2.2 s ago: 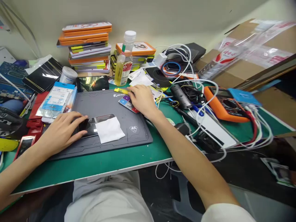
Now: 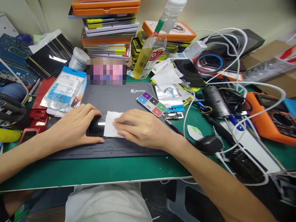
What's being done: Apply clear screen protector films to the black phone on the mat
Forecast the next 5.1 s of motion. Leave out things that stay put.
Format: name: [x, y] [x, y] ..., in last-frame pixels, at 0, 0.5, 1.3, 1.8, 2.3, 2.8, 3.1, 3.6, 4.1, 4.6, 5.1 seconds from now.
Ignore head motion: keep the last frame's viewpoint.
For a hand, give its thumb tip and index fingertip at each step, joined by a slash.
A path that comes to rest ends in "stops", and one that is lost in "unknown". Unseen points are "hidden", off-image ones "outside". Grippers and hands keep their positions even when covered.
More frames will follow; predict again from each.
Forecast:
white cleaning wipe: [113, 125] [125, 124] [130, 121] [115, 117] [113, 116] [113, 116] [129, 117] [130, 132] [125, 133] [119, 133] [130, 120]
left hand: [104, 140]/[100, 116] [104, 139]/[100, 117] [102, 137]/[98, 102] [100, 130]/[97, 114] [100, 134]/[98, 114] [101, 133]/[98, 114] [101, 134]/[99, 115] [102, 137]/[101, 117] [102, 137]/[100, 116] [101, 135]/[99, 115] [99, 132]/[101, 110]
right hand: [116, 131]/[112, 128] [124, 123]/[123, 129] [130, 114]/[132, 125] [122, 120]/[115, 120] [121, 122]/[112, 120] [120, 121]/[113, 120] [132, 117]/[133, 126] [132, 132]/[133, 141] [127, 133]/[126, 141] [121, 136]/[120, 141] [133, 116]/[132, 124]

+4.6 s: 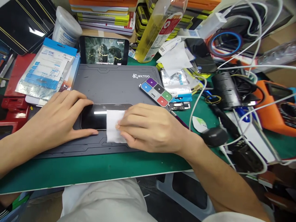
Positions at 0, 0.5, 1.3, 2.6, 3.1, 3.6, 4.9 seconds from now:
white cleaning wipe: [116, 126] [129, 110] [116, 107] hidden hidden hidden hidden
clear screen protector: [103, 117] [103, 117] [103, 117] [103, 117] [103, 117] [113, 117] [113, 117]
left hand: [95, 129]/[93, 105] [93, 125]/[95, 98] [95, 129]/[98, 100] [84, 123]/[104, 112] [82, 124]/[108, 113] stops
right hand: [119, 129]/[118, 135] [133, 106]/[132, 115] [119, 112]/[115, 112] [136, 96]/[124, 99] [135, 99]/[122, 100] [121, 115]/[116, 106] [125, 130]/[116, 107]

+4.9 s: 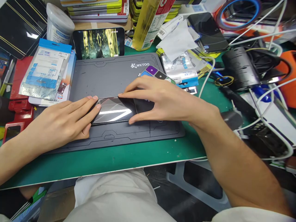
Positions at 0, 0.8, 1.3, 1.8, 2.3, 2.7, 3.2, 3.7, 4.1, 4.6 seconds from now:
white cleaning wipe: hidden [149, 95] [150, 93] [150, 92] [151, 92] [149, 92] [156, 89] [126, 95] [118, 98] [99, 109]
clear screen protector: [111, 110] [110, 108] [108, 109] [108, 110] [108, 109] [108, 109] [101, 87] [35, 62] [34, 57] [28, 43]
left hand: [85, 121]/[107, 109] [93, 118]/[98, 102] [93, 123]/[101, 101] [87, 124]/[99, 101] [84, 124]/[99, 101] [87, 124]/[100, 100] [76, 99]/[84, 82] [35, 62]/[36, 41] [48, 69]/[36, 47] [57, 75]/[45, 51]
right hand: [126, 122]/[115, 100] [127, 113]/[116, 94] [126, 119]/[115, 96] [126, 118]/[115, 91] [137, 110]/[120, 96] [130, 119]/[117, 95] [145, 87]/[141, 86] [129, 99]/[122, 101] [124, 115]/[113, 111] [102, 133]/[94, 118]

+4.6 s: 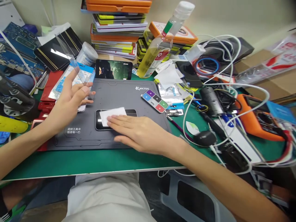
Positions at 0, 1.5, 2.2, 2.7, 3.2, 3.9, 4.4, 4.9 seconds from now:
white cleaning wipe: [113, 116] [125, 107] [140, 125] [156, 120] hidden hidden hidden hidden
clear screen protector: [73, 64] [88, 69] [116, 101] [116, 114] [118, 116] stops
left hand: [88, 87]/[78, 68] [97, 100]/[90, 70] [105, 117]/[114, 91] [104, 122]/[116, 109] [105, 128]/[120, 112] [108, 128]/[115, 114] stops
right hand: [112, 136]/[105, 123] [121, 126]/[115, 112] [150, 134]/[130, 128] [150, 117]/[142, 104] [136, 128]/[134, 111] [137, 125]/[134, 112] stops

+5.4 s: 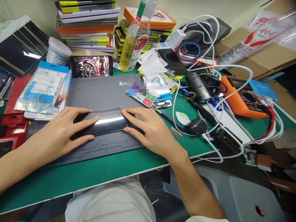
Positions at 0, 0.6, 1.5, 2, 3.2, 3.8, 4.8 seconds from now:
left hand: [91, 136]/[99, 120] [91, 136]/[100, 120] [92, 137]/[100, 121] [91, 137]/[102, 121] [91, 135]/[95, 104] [91, 137]/[94, 105] [88, 139]/[92, 107]
right hand: [124, 126]/[117, 113] [125, 127]/[118, 113] [119, 132]/[110, 109] [113, 134]/[105, 112] [114, 133]/[105, 113] [115, 134]/[105, 113] [116, 135]/[105, 110]

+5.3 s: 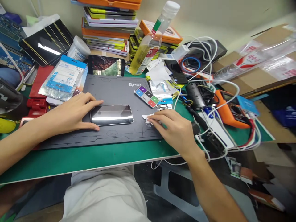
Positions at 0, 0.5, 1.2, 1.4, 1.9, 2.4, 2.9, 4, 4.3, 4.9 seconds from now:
white cleaning wipe: [148, 118] [122, 115] [119, 113] [125, 113] [107, 109] [104, 106] [123, 107] [129, 116] [123, 117] [125, 119]
right hand: [148, 118]/[145, 120] [123, 115]/[118, 118] [120, 115]/[113, 115] [129, 115]/[121, 115] [107, 116]/[105, 113] [104, 112]/[100, 112] [125, 111]/[117, 111] [130, 127]/[118, 118] [123, 130]/[110, 124] [125, 130]/[112, 126]

